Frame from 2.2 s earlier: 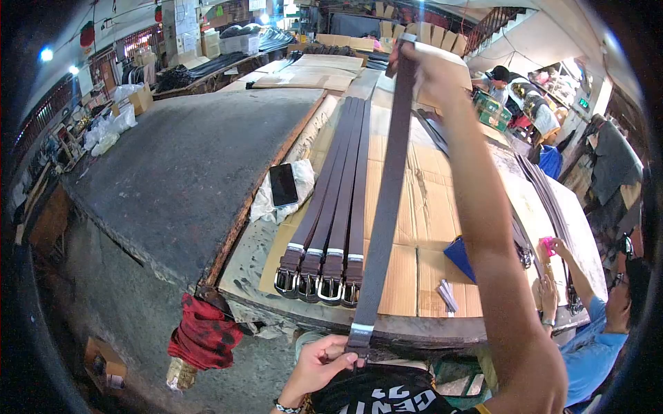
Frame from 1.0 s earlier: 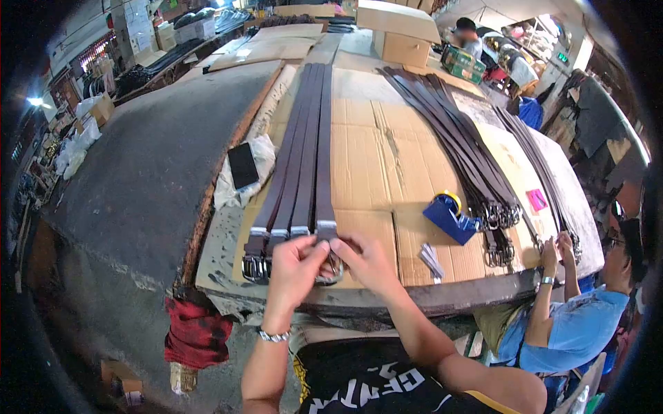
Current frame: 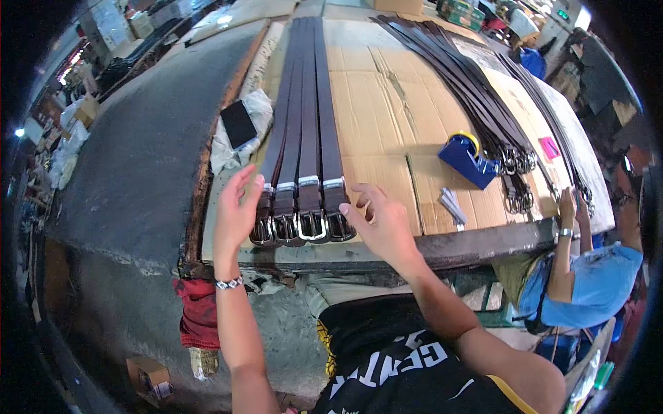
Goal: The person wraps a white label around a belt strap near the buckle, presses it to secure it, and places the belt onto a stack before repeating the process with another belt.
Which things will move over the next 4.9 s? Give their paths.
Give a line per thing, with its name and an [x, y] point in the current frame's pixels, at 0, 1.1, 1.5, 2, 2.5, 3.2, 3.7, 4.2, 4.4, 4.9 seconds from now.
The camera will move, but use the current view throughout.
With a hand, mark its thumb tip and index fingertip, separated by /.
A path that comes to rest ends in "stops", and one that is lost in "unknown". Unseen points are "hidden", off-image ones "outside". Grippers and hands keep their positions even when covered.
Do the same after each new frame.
left hand: [259, 178]/[254, 167] [257, 167]/[262, 172] [265, 131]/[265, 150] [279, 112]/[271, 130] [287, 122]/[276, 123] [295, 78]/[280, 89] [292, 56]/[286, 71] [295, 30]/[292, 44] [294, 26]/[296, 38] [299, 20]/[301, 29]
right hand: [344, 212]/[356, 189] [348, 237]/[325, 192] [347, 164]/[358, 159] [327, 129]/[336, 145] [322, 119]/[338, 122] [326, 94]/[339, 101] [324, 70]/[330, 80] [318, 40]/[326, 52] [315, 35]/[325, 46] [316, 32]/[323, 43]

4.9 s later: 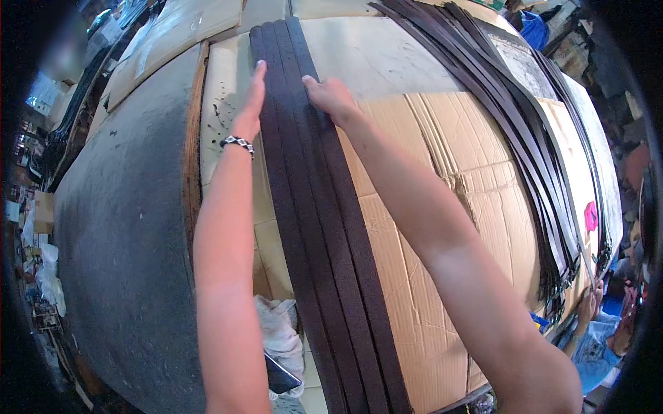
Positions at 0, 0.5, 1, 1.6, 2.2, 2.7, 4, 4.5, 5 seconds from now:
left hand: [262, 61]/[270, 69] [255, 65]/[268, 72] [253, 77]/[266, 82] [334, 413]/[313, 385] [341, 407]/[333, 395] [342, 397]/[333, 388] outside outside outside
right hand: [305, 78]/[318, 92] [298, 73]/[310, 87] [301, 71]/[314, 82] [405, 353]/[405, 340] [388, 366]/[391, 356] [387, 375]/[391, 365] [406, 409]/[415, 403] outside/[411, 407] [566, 305]/[562, 302]

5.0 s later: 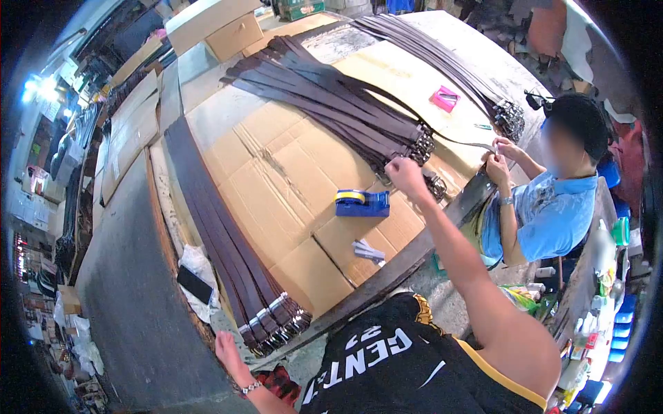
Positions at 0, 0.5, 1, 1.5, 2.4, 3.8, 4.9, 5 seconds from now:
brown belt with metal buckle: hidden [342, 100] [343, 108] [328, 126] [312, 209] [306, 237] [310, 259] [306, 253]
left hand: [220, 334]/[220, 331] [222, 346]/[214, 341] [317, 334]/[313, 326] [335, 331]/[331, 325] [340, 296]/[333, 291] [328, 314]/[335, 309] [378, 351]/[382, 346] [368, 335]/[370, 333]
right hand: [389, 167]/[392, 169] [403, 145]/[402, 142] [409, 158]/[411, 150] [388, 146]/[392, 142] [346, 246]/[350, 230] [340, 301]/[336, 282] [354, 315]/[348, 308] [343, 301]/[338, 293]

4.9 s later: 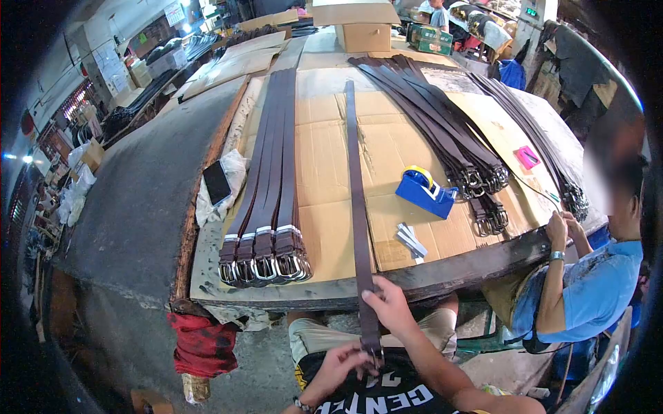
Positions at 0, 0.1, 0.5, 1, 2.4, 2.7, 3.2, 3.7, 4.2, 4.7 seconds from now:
brown belt with metal buckle: [357, 197] [357, 187] [352, 179] [357, 185] [347, 207] [348, 207] [350, 214] [354, 213] [359, 213] [373, 214]
white paper label strip: hidden hidden hidden [414, 243] [338, 309] [340, 310] [361, 296] [377, 312] [375, 315] [376, 324]
left hand: [366, 355]/[373, 353] [367, 327]/[370, 327] [344, 280]/[344, 291] [339, 293]/[345, 294] [337, 316]/[340, 316] [338, 316]/[341, 315] [344, 335]/[348, 309] [352, 325]/[355, 306] [350, 320]/[354, 306] [353, 318]/[359, 310]
right hand: [364, 294]/[361, 284] [361, 271]/[360, 261] [410, 257]/[412, 250] [420, 254]/[426, 247] [354, 309]/[356, 304] [356, 310]/[357, 305] [372, 298]/[364, 294] [385, 307]/[380, 310] [385, 309]/[380, 312] [386, 317]/[383, 319]

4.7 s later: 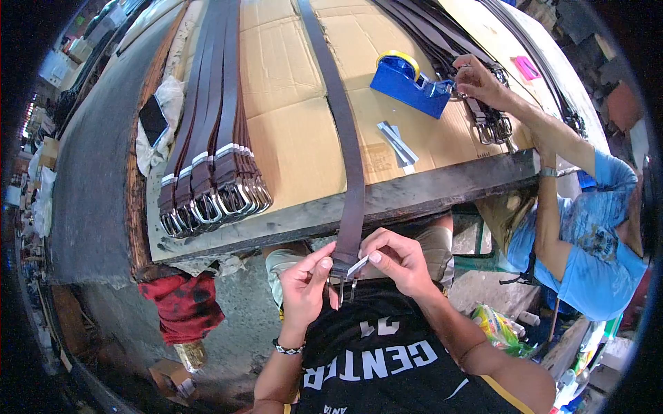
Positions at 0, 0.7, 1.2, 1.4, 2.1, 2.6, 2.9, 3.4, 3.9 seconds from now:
brown belt with metal buckle: [341, 112] [340, 111] [337, 94] [329, 69] [309, 56] [318, 56] [312, 49] [325, 57] [325, 64]
white paper label strip: [358, 266] [377, 254] [368, 232] [356, 202] [325, 184] [342, 166] [333, 169] [340, 163] [338, 172]
left hand: [328, 260]/[336, 245] [334, 270]/[339, 244] [334, 249]/[334, 220] [336, 228]/[332, 194] [335, 241]/[336, 214] [345, 236]/[350, 210] [343, 233]/[349, 207] [349, 226]/[353, 198] [348, 233]/[353, 200]
right hand: [372, 255]/[368, 257] [390, 249]/[384, 250] [383, 228]/[375, 229] [374, 195]/[368, 197] [342, 180]/[337, 185] [356, 170]/[350, 172] [350, 170]/[344, 174] [355, 166]/[350, 169] [352, 173]/[347, 176]

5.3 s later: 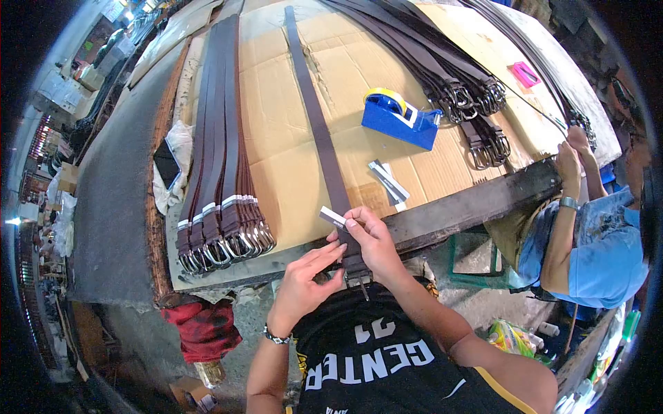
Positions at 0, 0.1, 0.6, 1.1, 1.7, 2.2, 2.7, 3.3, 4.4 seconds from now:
brown belt with metal buckle: [314, 114] [315, 112] [316, 117] [308, 132] [300, 138] stops
white paper label strip: [334, 218] [332, 217] [355, 240] [338, 278] [325, 281] [312, 258] stops
left hand: [341, 272]/[343, 246] [338, 272]/[334, 243] [331, 276]/[327, 252] [319, 271]/[316, 247] [317, 279]/[312, 253] [310, 268]/[314, 263] [312, 260]/[316, 262] stops
right hand: [348, 218]/[343, 221] [347, 220]/[342, 223] [371, 233]/[364, 236] [354, 263]/[351, 263] [342, 269]/[339, 267] [329, 254]/[330, 248] [328, 255]/[331, 250] [329, 255]/[331, 250] [329, 258]/[335, 257]

